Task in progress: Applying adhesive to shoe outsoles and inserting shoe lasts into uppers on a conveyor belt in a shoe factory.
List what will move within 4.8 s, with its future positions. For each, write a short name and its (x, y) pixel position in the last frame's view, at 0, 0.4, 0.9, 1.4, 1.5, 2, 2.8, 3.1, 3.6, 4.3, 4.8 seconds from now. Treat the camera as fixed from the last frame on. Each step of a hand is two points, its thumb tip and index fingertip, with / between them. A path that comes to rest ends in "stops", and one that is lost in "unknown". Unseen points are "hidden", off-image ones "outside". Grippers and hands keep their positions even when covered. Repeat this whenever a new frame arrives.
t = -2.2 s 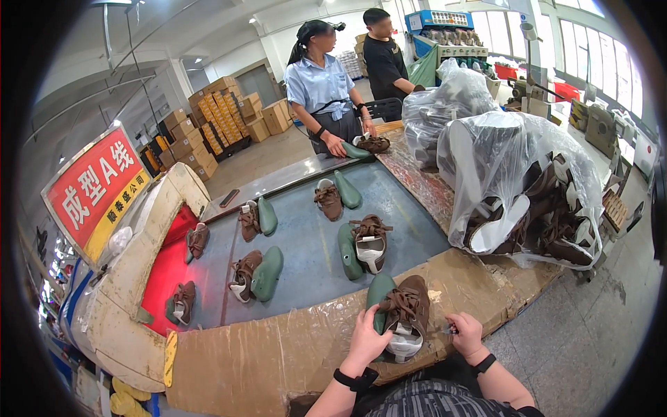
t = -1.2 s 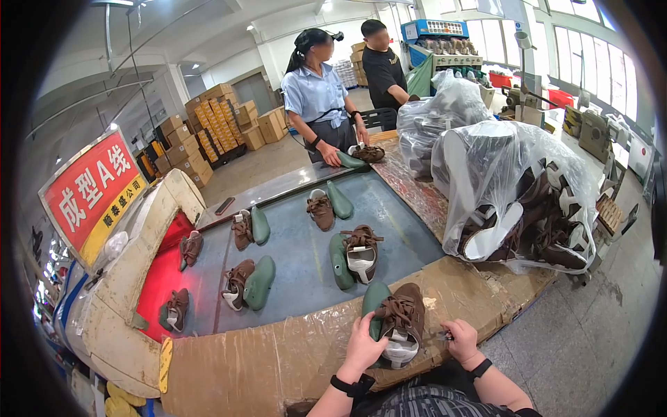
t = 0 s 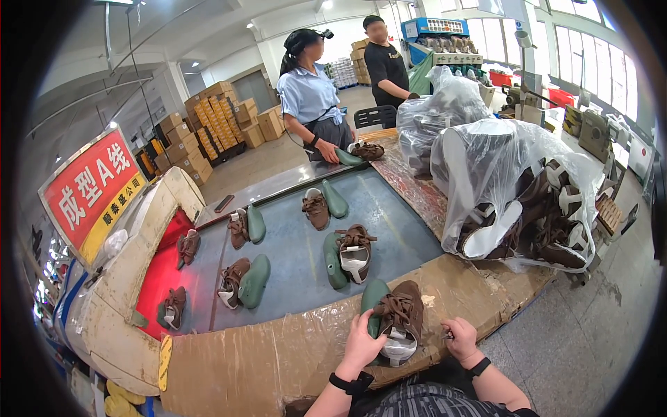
small metal thread snips: (447, 334) (448, 333) (445, 335) (450, 332) (451, 331) (453, 330) (456, 323) stops
right hand: (449, 331)/(445, 324) (449, 330)/(445, 324) (446, 332)/(443, 328) (448, 330)/(445, 325) (448, 330)/(446, 325) (450, 329)/(447, 323) (454, 317)/(451, 319) (454, 325)/(453, 325) stops

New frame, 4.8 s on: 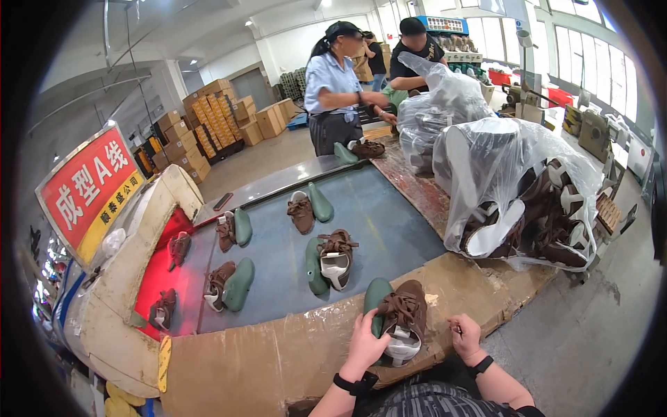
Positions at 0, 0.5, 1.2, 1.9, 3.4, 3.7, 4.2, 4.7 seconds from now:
brown lace-up shoe upper: (404, 319) (404, 321) (405, 321) (406, 319) (414, 217) (418, 216) (418, 216) (406, 215)
green shoe last: (376, 301) (376, 302) (378, 302) (379, 302) (389, 217) (399, 222) (394, 215) (383, 220)
small metal thread snips: (457, 329) (458, 330) (457, 330) (457, 328) (464, 344) stops
left hand: (387, 334)/(375, 309) (387, 335)/(374, 310) (386, 334)/(375, 311) (387, 333)/(376, 310) (406, 232)/(392, 220) (411, 230)/(394, 220) (417, 253)/(414, 238) (413, 242)/(405, 234)

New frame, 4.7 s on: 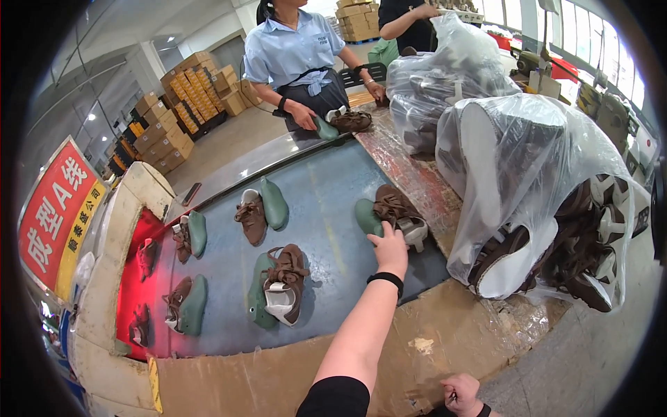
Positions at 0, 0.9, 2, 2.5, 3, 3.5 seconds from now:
green shoe last: (368, 219) (371, 239) stops
small metal thread snips: (453, 396) (448, 374) (441, 343) (449, 332) (432, 358) (430, 369)
left hand: (407, 247)/(396, 236) (367, 408)/(359, 386) (339, 403)/(326, 384) (335, 398)/(325, 380) (329, 410)/(319, 392) (336, 408)/(325, 391)
right hand: (450, 386)/(444, 381) (444, 372)/(443, 369) (445, 354)/(450, 343) (458, 342)/(460, 338) (442, 366)/(443, 362) (446, 365)/(443, 362)

